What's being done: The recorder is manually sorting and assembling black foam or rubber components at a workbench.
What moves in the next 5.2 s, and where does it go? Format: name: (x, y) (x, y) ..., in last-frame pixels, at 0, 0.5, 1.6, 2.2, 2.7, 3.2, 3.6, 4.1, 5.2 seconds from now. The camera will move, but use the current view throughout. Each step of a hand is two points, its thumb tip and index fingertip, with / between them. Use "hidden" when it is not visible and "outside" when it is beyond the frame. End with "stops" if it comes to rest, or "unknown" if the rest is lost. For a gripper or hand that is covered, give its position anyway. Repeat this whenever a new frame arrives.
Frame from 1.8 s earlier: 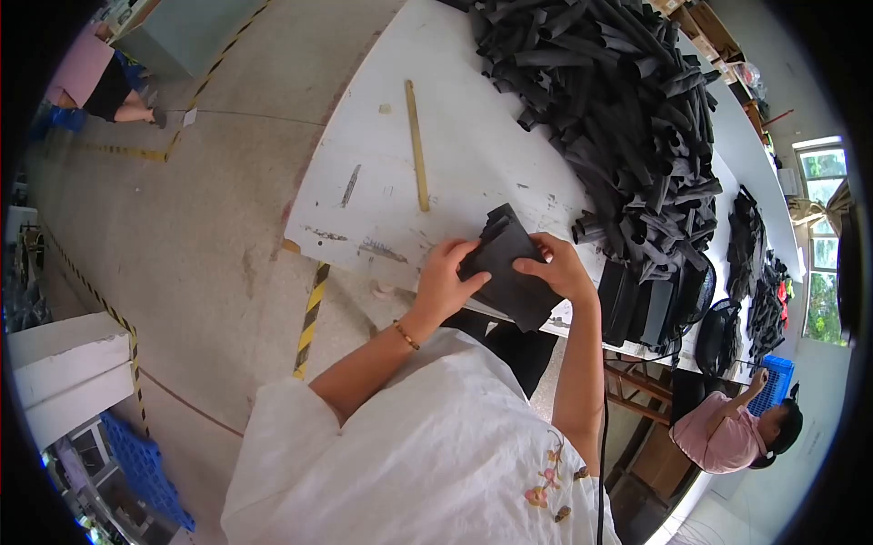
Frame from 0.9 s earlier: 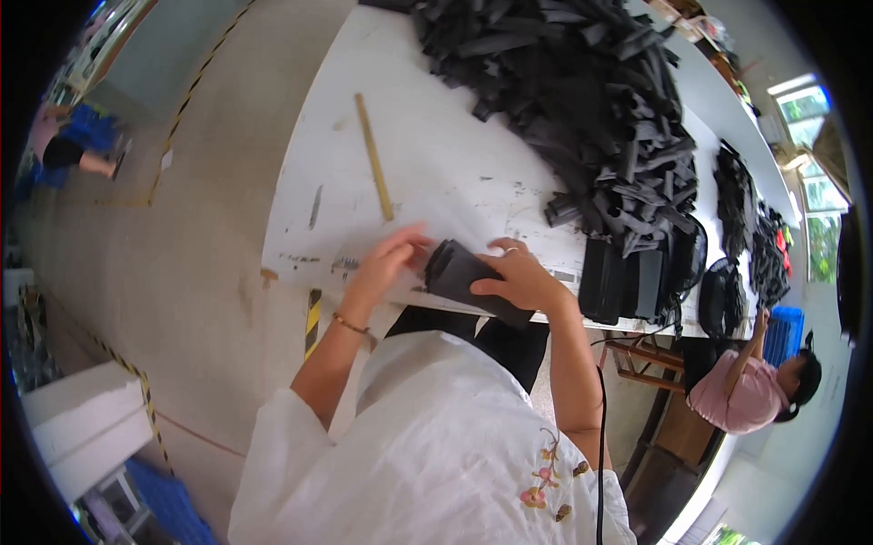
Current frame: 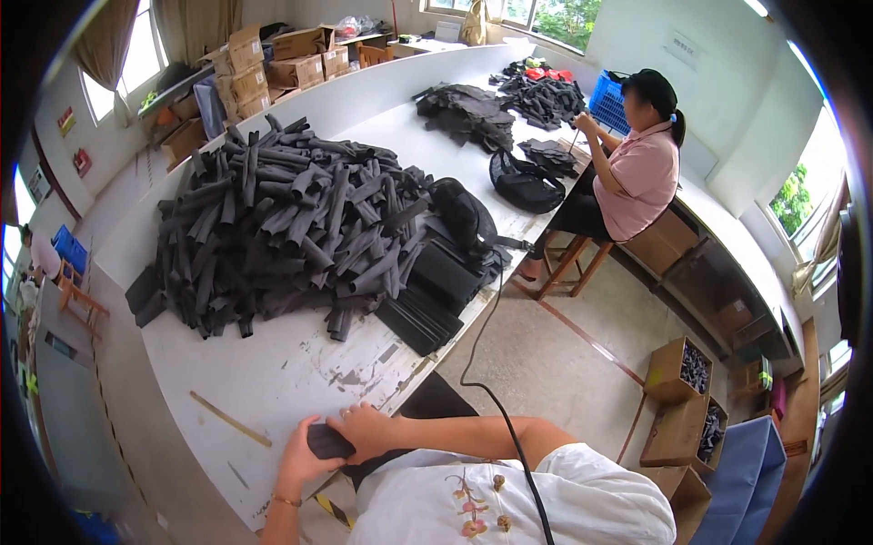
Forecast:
thick stack of flat black sleeves: (331, 440) (329, 358) (333, 362) (339, 366) (333, 368) (331, 379) (322, 367) (324, 376) (294, 388)
left hand: (343, 462)/(317, 415) (339, 382)/(283, 335) (343, 396)/(294, 345) (346, 406)/(303, 355) (334, 401)/(289, 354) (333, 396)/(302, 356) (331, 405)/(276, 372) (353, 398)/(297, 364) (293, 397)/(294, 373)
right hand: (354, 458)/(335, 421) (350, 378)/(316, 335) (306, 365)/(304, 322) (367, 319)/(349, 310) (340, 331)/(330, 303) (353, 391)/(331, 350) (347, 386)/(333, 346) (363, 373)/(337, 328) (316, 416)/(301, 346)

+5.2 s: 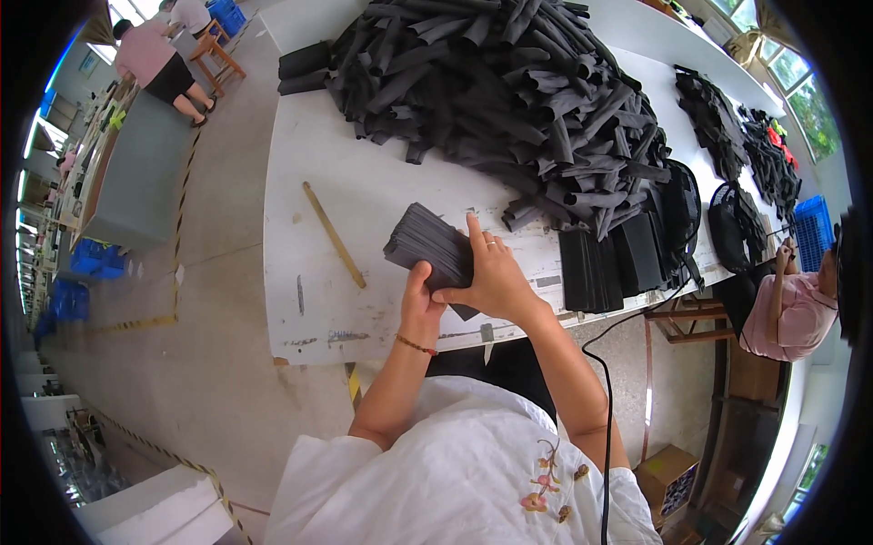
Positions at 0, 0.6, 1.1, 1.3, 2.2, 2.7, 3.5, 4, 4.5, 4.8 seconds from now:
thick stack of flat black sleeves: (434, 255) (363, 205) (293, 151) (299, 145) (300, 139) (300, 140) (301, 98) (300, 90) (302, 88) (293, 81)
left hand: (429, 264)/(439, 237) (354, 232)/(336, 194) (279, 96)/(281, 85) (299, 97)/(303, 84) (303, 96)/(313, 80) (303, 89)/(312, 72) (307, 73)/(311, 65) (259, 79)/(277, 80) (302, 96)/(279, 77) (306, 97)/(275, 80)
right hand: (438, 299)/(472, 218) (389, 235)/(388, 186) (316, 167)/(312, 136) (321, 163)/(314, 133) (322, 153)/(313, 130) (323, 157)/(314, 129) (319, 103)/(309, 81) (319, 98)/(308, 70) (321, 107)/(319, 60) (301, 94)/(295, 68)

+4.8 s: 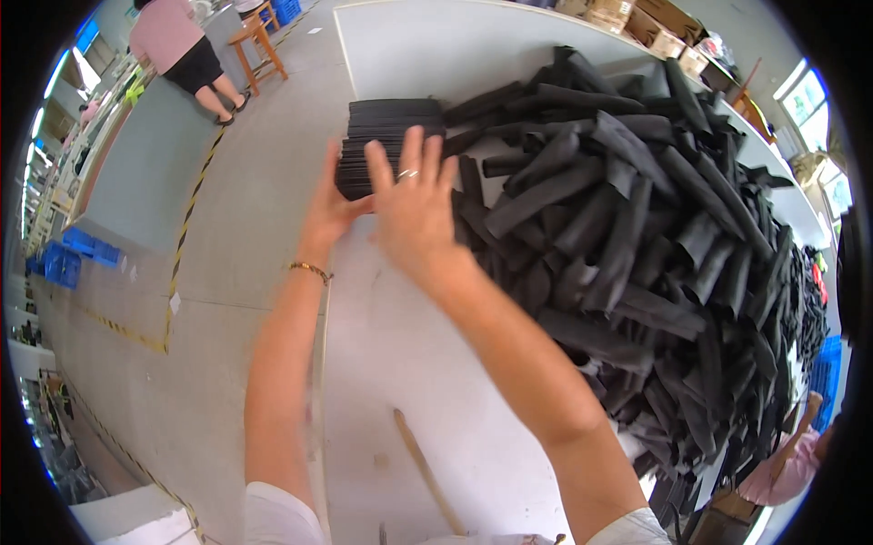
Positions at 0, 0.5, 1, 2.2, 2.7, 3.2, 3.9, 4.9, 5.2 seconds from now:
thick stack of flat black sleeves: (375, 174) (406, 231) stops
dark gray fabric sleeve: hidden hidden hidden (630, 472) (625, 523) (590, 527) (590, 517) (592, 501) (596, 506)
flat black insert strip: hidden hidden hidden (628, 474) (628, 474) (629, 473) (604, 463) (621, 498) (606, 508)
left hand: (390, 202)/(334, 140) (400, 332)/(395, 303) (624, 474)/(625, 465) (633, 463)/(630, 470) (626, 525)/(627, 515) (592, 525)/(595, 521) (601, 517)/(596, 511) (600, 505)/(605, 486) (610, 508)/(604, 494)
right hand: (384, 202)/(382, 147) (487, 505)/(485, 492) (556, 542)/(556, 537) (618, 500)/(622, 497) (646, 525)/(650, 517) (630, 522)/(637, 511) (611, 512)/(616, 508) (628, 542)/(652, 529) outside/(629, 543)

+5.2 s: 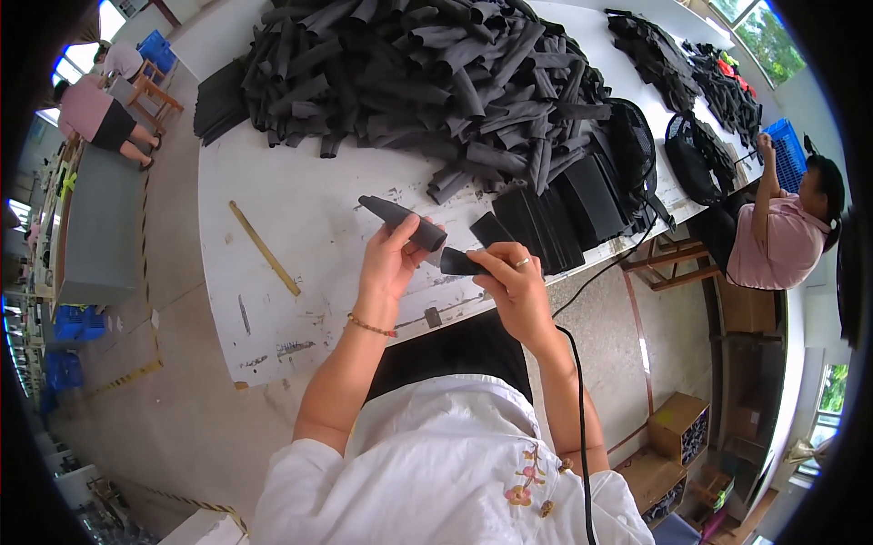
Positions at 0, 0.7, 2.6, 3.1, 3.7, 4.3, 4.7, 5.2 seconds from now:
dark gray fabric sleeve: (404, 223) (402, 226) (408, 229) (402, 226) (412, 251) (416, 285) stops
flat black insert strip: (477, 264) (468, 252) (476, 239) hidden hidden hidden hidden hidden
dark gray fabric sleeve: (540, 166) (540, 166) (540, 166) (540, 166) (540, 166) (540, 166) (527, 167) (454, 189)
flat black insert strip: (491, 232) (491, 232) (491, 232) (491, 232) (491, 232) (506, 234) (505, 246) (547, 258)
left hand: (415, 217)/(416, 216) (435, 229)/(420, 217) (421, 215)/(435, 200) (394, 203)/(417, 186) (367, 225)/(377, 220) (509, 170)/(505, 168) (527, 159)/(517, 160) (456, 195)/(446, 193)
right hand: (480, 282)/(475, 258) (464, 270)/(463, 239) (465, 258)/(468, 253) (458, 246)/(462, 248) (457, 254)/(456, 253) (501, 264)/(511, 247) (485, 275)/(488, 267) (542, 228)/(519, 217)

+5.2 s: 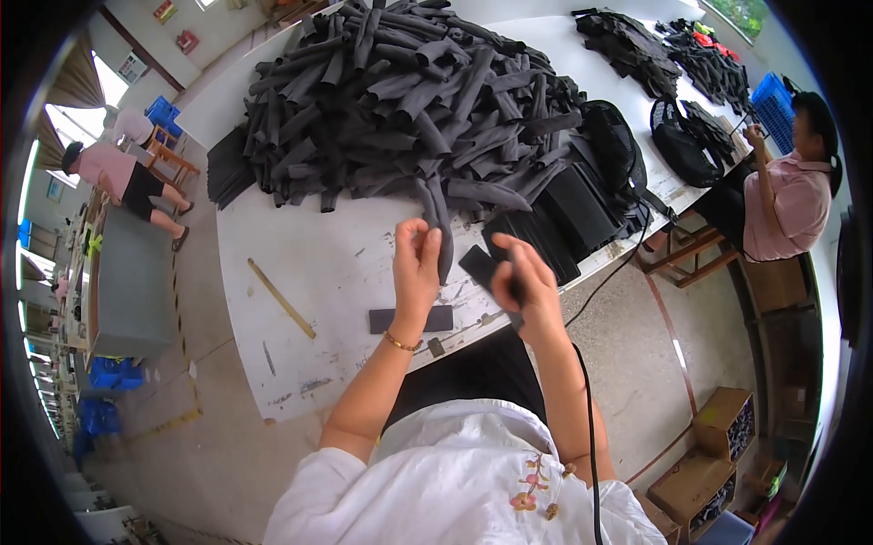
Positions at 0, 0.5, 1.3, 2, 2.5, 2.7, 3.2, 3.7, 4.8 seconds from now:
dark gray fabric sleeve: (436, 226) (488, 235) (485, 227) (370, 248) (377, 246) (383, 247) (393, 250) (383, 270) (386, 271)
flat black insert strip: (491, 278) (515, 244) (510, 237) (458, 267) (448, 271) (440, 266) (440, 263) (439, 288) hidden
left hand: (438, 232)/(431, 231) (413, 256)/(426, 254) (442, 284)/(439, 285) (384, 235)/(388, 235) (379, 239)/(390, 237) (384, 240)/(395, 237) (399, 249)/(403, 235) (412, 258)/(432, 252) (394, 255)/(411, 239)
right hand: (518, 250)/(499, 242) (515, 207)/(487, 201) (512, 208)/(499, 207) (454, 285)/(478, 269) (456, 288)/(456, 261) (451, 280)/(448, 258) (449, 274)/(442, 250) (441, 305)/(436, 278) (444, 291)/(447, 286)

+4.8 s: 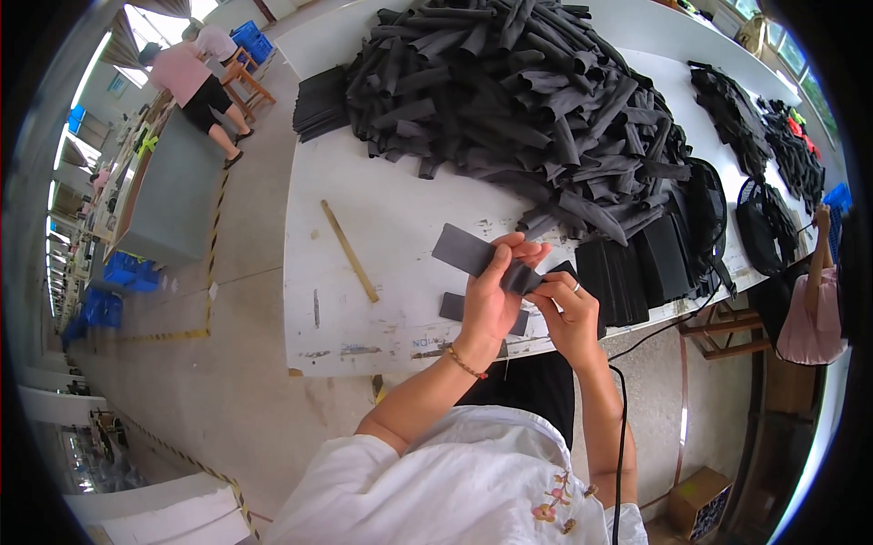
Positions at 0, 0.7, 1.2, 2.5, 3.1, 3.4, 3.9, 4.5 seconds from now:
dark gray fabric sleeve: (484, 260) (481, 253) (488, 278) (518, 249) (481, 314) (488, 315) (501, 316) (524, 318)
left hand: (500, 247)/(518, 236) (485, 232)/(506, 220) (449, 250)/(459, 242) (510, 288)/(518, 301) (444, 297)/(440, 284) (461, 278)/(461, 264) (493, 276)/(501, 266) (562, 209)/(567, 202)
right hand: (532, 296)/(538, 293) (529, 282)/(535, 288) (537, 294)/(545, 291) (537, 294)/(529, 290) (521, 321)/(532, 311) (449, 277)/(461, 272) (362, 34)/(370, 19) (626, 298)/(614, 285)

